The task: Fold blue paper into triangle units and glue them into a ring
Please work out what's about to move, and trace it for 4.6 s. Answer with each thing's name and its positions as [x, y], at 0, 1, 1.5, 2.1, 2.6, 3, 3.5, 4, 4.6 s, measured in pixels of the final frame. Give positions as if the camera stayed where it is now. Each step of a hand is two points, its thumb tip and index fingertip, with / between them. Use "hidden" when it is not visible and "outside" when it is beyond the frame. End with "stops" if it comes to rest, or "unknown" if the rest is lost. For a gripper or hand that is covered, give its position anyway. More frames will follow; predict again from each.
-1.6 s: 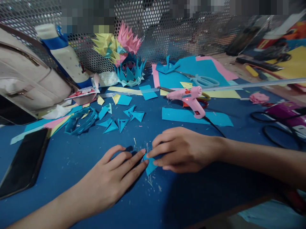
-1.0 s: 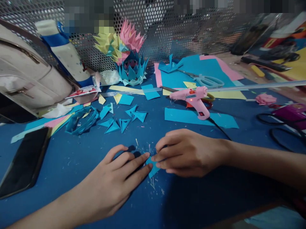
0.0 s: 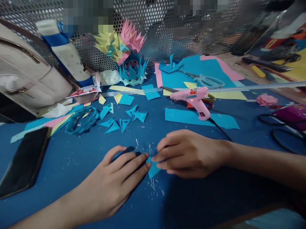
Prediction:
folded blue paper triangle: [153, 168] [152, 165] [152, 165] [153, 165] [153, 165] [154, 167] [154, 170] [153, 158] [155, 161]
spiky blue paper ring: [82, 121] [82, 121] [82, 121] [82, 121] [82, 121] [82, 121] [82, 121] [89, 122] [103, 111]
left hand: [137, 182]/[151, 165] [138, 185]/[153, 171] [138, 187]/[156, 175] [136, 188]/[154, 174] [135, 183]/[154, 173] [147, 162]/[150, 152] [150, 164]/[149, 162] [96, 131]/[95, 123] [88, 116]/[88, 113]
right hand: [168, 174]/[160, 169] [170, 176]/[164, 172] [168, 174]/[161, 171] [169, 176]/[163, 172] [169, 175]/[163, 172] [167, 165]/[164, 171] [160, 174]/[158, 166] [156, 166]/[162, 162] [157, 172]/[159, 166]

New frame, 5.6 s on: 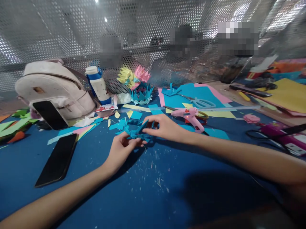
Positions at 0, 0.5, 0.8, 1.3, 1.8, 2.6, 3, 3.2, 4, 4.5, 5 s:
folded blue paper triangle: [142, 129] [142, 133] [143, 135] [145, 136] [143, 139] [144, 142] [146, 142] [146, 139] [145, 140] [144, 141] [143, 135]
spiky blue paper ring: [132, 130] [134, 132] [135, 134] [141, 134] [141, 135] [141, 136] [141, 136] [142, 135] [142, 136] [143, 137] [137, 131]
left hand: [143, 137]/[141, 136] [142, 139]/[142, 140] [144, 142]/[143, 143] [142, 142]/[135, 140] [143, 143]/[138, 142] [147, 148]/[143, 144] [144, 143]/[140, 142] [142, 141]/[139, 142] [143, 139]/[137, 146] [143, 139]/[138, 144] [141, 136]/[134, 141]
right hand: [142, 131]/[142, 131] [142, 137]/[142, 137] [142, 139]/[142, 140] [144, 141]/[145, 144] [143, 138]/[149, 146] [147, 146]/[146, 147] [147, 146]/[146, 146] [146, 143]/[148, 143] [145, 138]/[146, 142] [144, 139]/[144, 143] [143, 143]/[143, 142]

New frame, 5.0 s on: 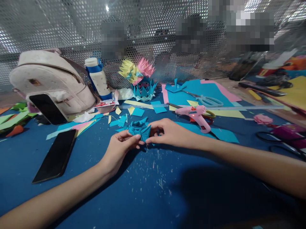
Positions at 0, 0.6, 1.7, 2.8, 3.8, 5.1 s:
folded blue paper triangle: [145, 134] [143, 134] [143, 134] [165, 160] stops
spiky blue paper ring: [139, 129] [138, 129] [138, 130] [140, 129] [133, 124] [141, 131]
pink hot glue gun: [197, 115] [197, 115] [197, 115] [197, 115] [178, 127] [173, 133]
left hand: [144, 136]/[136, 140] [142, 135]/[135, 138] [142, 136]/[135, 139] [135, 144]/[135, 145] [127, 136]/[131, 138] [134, 140]/[136, 145]
right hand: [145, 143]/[146, 142] [145, 140]/[149, 143] [146, 139]/[151, 141] [188, 146]/[193, 151] [172, 135]/[173, 139] [166, 140]/[177, 151]

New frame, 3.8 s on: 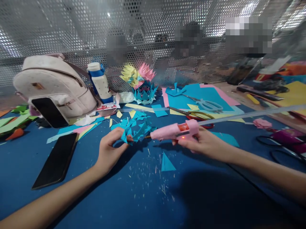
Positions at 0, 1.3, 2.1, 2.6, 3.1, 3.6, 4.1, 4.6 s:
spiky blue paper ring: [135, 128] [143, 136] [142, 134] [140, 130] [136, 128] stops
pink hot glue gun: [181, 132] [175, 137] [176, 137] [175, 139] [183, 118] [191, 123] [200, 126] [200, 126]
left hand: [129, 140]/[133, 143] [137, 144]/[138, 150] [135, 144]/[138, 148] [132, 141]/[136, 144] [131, 138]/[130, 139] [131, 138]/[130, 139] [131, 139]/[128, 140] [131, 141]/[130, 142]
right hand: [175, 140]/[175, 143] [168, 144]/[179, 155] [168, 146]/[179, 151] [169, 149]/[169, 153] [179, 125]/[178, 126] [195, 134]/[202, 132] [166, 171]/[165, 156] [165, 171]/[163, 157]

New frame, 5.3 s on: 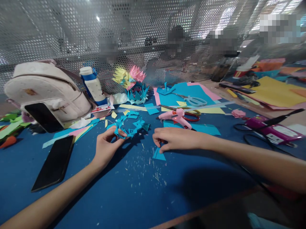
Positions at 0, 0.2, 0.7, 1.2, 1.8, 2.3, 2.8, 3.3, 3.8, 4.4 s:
left hand: [127, 137]/[126, 137] [127, 137]/[125, 137] [127, 137]/[126, 138] [127, 139]/[127, 141] [130, 138]/[126, 138] [130, 139]/[125, 138] [131, 136]/[127, 133] [131, 136]/[129, 133] [132, 136]/[128, 135] [132, 137]/[125, 130]
right hand: [161, 152]/[161, 147] [161, 152]/[159, 146] [158, 148]/[159, 146] [140, 125]/[141, 128] [136, 125]/[134, 127] [136, 131]/[136, 132] [135, 131]/[133, 133] [134, 131]/[133, 133] [134, 132]/[133, 134] [128, 127]/[129, 126]

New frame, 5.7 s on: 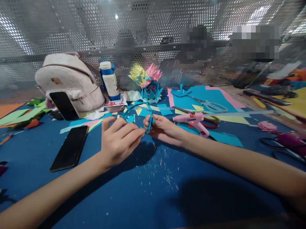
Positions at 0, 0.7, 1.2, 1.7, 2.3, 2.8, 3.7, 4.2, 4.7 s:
spiky blue paper ring: [139, 117] [138, 116] [140, 119] [139, 121] [139, 120] [147, 130] [151, 148] stops
left hand: [141, 131]/[144, 132] [143, 132]/[148, 131] [141, 128]/[146, 129] [136, 124]/[141, 125] [137, 125]/[142, 126] [145, 139]/[140, 145] [148, 166]/[151, 160] [145, 163]/[149, 162] [146, 161]/[152, 158]
right hand: [151, 121]/[148, 121] [152, 122]/[148, 122] [153, 120]/[149, 122] [149, 116]/[150, 116] [149, 115]/[148, 116] [165, 125]/[166, 120] [170, 155]/[159, 151] stops

